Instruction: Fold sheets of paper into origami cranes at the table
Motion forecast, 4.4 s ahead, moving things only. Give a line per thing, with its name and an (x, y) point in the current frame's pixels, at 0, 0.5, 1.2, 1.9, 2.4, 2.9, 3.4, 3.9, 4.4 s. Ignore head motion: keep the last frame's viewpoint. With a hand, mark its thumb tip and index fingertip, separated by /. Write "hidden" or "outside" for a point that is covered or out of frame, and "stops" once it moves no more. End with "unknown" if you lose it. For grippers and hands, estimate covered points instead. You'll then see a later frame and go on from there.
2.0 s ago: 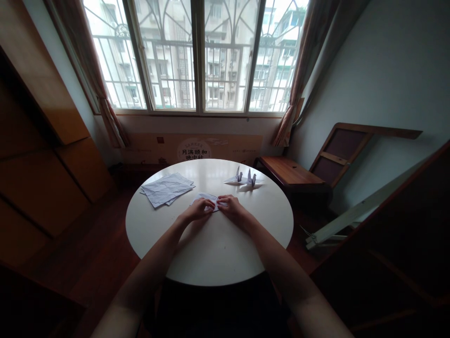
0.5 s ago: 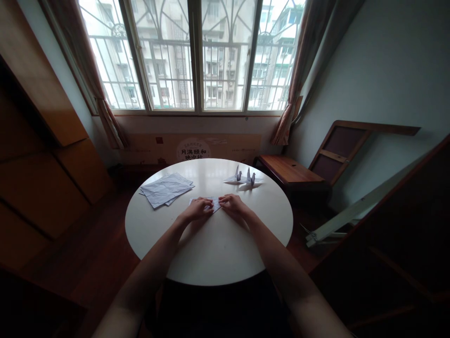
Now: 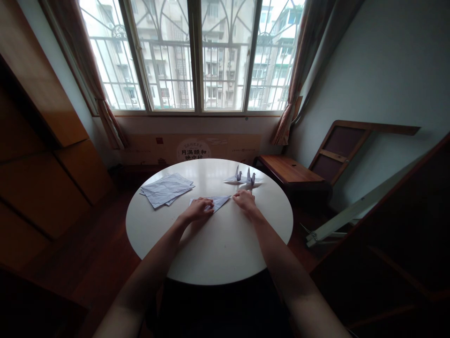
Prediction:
left hand: (213, 211)/(214, 208) (213, 211)/(214, 208) (214, 215)/(211, 207) (211, 209)/(213, 205) (206, 200)/(209, 200) (206, 193)/(206, 190) (208, 207)/(210, 204) (214, 217)/(215, 208) (214, 216)/(217, 208)
right hand: (233, 197)/(233, 197) (226, 202)/(221, 201) (232, 196)/(229, 194) (220, 202)/(217, 202) (229, 193)/(228, 193) (230, 193)/(227, 192) (230, 188)/(226, 189) (219, 202)/(220, 206) (218, 205)/(215, 204)

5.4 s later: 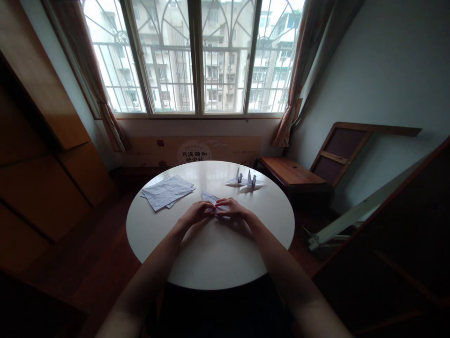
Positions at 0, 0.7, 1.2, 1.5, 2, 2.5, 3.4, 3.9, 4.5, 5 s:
left hand: (215, 215)/(217, 212) (212, 211)/(213, 211) (208, 207)/(214, 197) (207, 209)/(213, 208) (214, 214)/(217, 209) (214, 211)/(216, 206) (216, 214)/(217, 203) (216, 214)/(216, 205) (215, 213)/(216, 204) (213, 211)/(217, 206)
right hand: (217, 215)/(214, 207) (221, 210)/(214, 207) (223, 204)/(220, 196) (225, 204)/(222, 196) (219, 207)/(215, 204) (216, 211)/(215, 204) (216, 207)/(215, 200) (228, 201)/(231, 196) (232, 196)/(231, 193) (229, 202)/(230, 200)

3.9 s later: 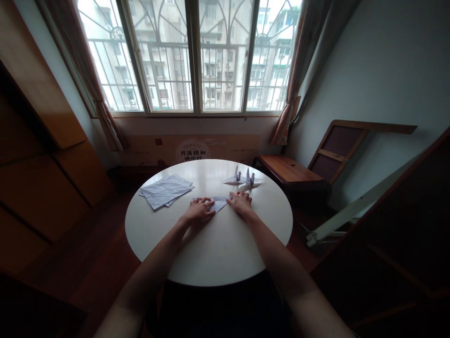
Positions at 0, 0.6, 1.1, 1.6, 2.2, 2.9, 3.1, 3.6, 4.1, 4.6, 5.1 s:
folded white origami paper: (216, 203) (216, 202) (217, 201) (218, 201) (218, 203) (217, 203) (218, 203) (218, 203) (214, 196) (212, 193) (216, 193)
left hand: (215, 212)/(215, 203) (214, 211)/(215, 203) (212, 209)/(216, 204) (211, 208)/(214, 206) (210, 209)/(215, 208) (210, 209)/(210, 199) (210, 209)/(210, 200) (211, 209)/(210, 199) (212, 206)/(207, 191) (208, 204)/(208, 191) (213, 199)/(212, 196)
right hand: (227, 199)/(230, 194) (231, 194)/(230, 191) (228, 200)/(229, 198) (233, 193)/(233, 195) (222, 200)/(222, 199) (222, 202)/(223, 199) (222, 203)/(222, 199) (220, 202)/(220, 198) (222, 197)/(220, 188) (220, 198)/(219, 193) (220, 197)/(220, 197)

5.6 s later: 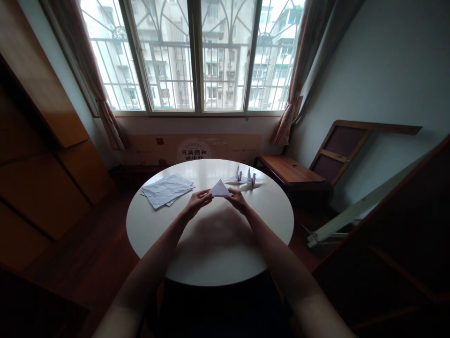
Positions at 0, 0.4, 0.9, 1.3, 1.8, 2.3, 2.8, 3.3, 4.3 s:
folded white origami paper: (219, 191) (222, 189) (216, 194) (216, 200) (218, 204) (218, 206) (218, 206) (218, 205) (216, 203)
left hand: (212, 194)/(213, 190) (214, 196)/(213, 193) (209, 193)/(208, 192) (211, 197)/(208, 192) (212, 208)/(216, 202) (217, 214)/(218, 205) (217, 215)/(218, 205) (212, 212)/(219, 208) (211, 208)/(212, 204)
right hand: (222, 194)/(220, 194) (219, 201)/(217, 195) (223, 190)/(224, 186) (220, 198)/(220, 188) (223, 203)/(220, 194) (221, 206)/(218, 202) stops

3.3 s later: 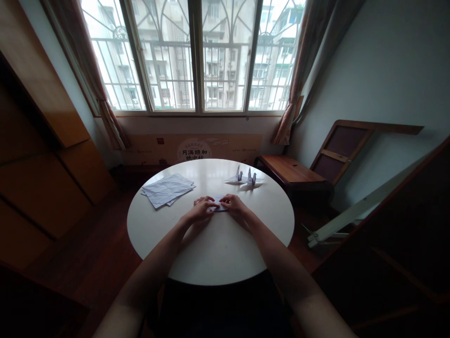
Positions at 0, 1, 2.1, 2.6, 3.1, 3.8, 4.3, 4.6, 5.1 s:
left hand: (212, 212)/(220, 207) (212, 208)/(213, 203) (215, 212)/(217, 207) (214, 210)/(215, 208) (215, 210)/(214, 208) (212, 206)/(212, 207) (215, 209)/(213, 209) (209, 208)/(211, 209) (205, 207)/(207, 206)

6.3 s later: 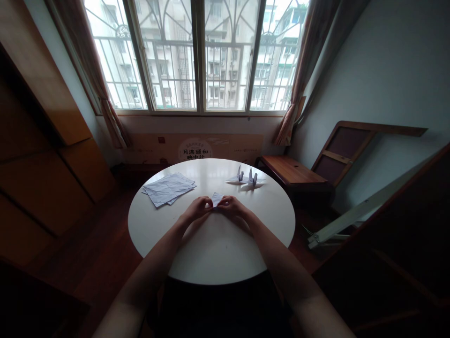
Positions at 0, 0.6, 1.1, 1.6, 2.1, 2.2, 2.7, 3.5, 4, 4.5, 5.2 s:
left hand: (213, 208)/(213, 209) (208, 207)/(210, 208) (209, 207)/(208, 206) (213, 209)/(212, 210) (210, 209)/(210, 209) (210, 209)/(210, 209) (210, 208)/(215, 206) (202, 205)/(208, 210) (213, 209)/(214, 208) (212, 208)/(213, 208) (209, 206)/(212, 207)

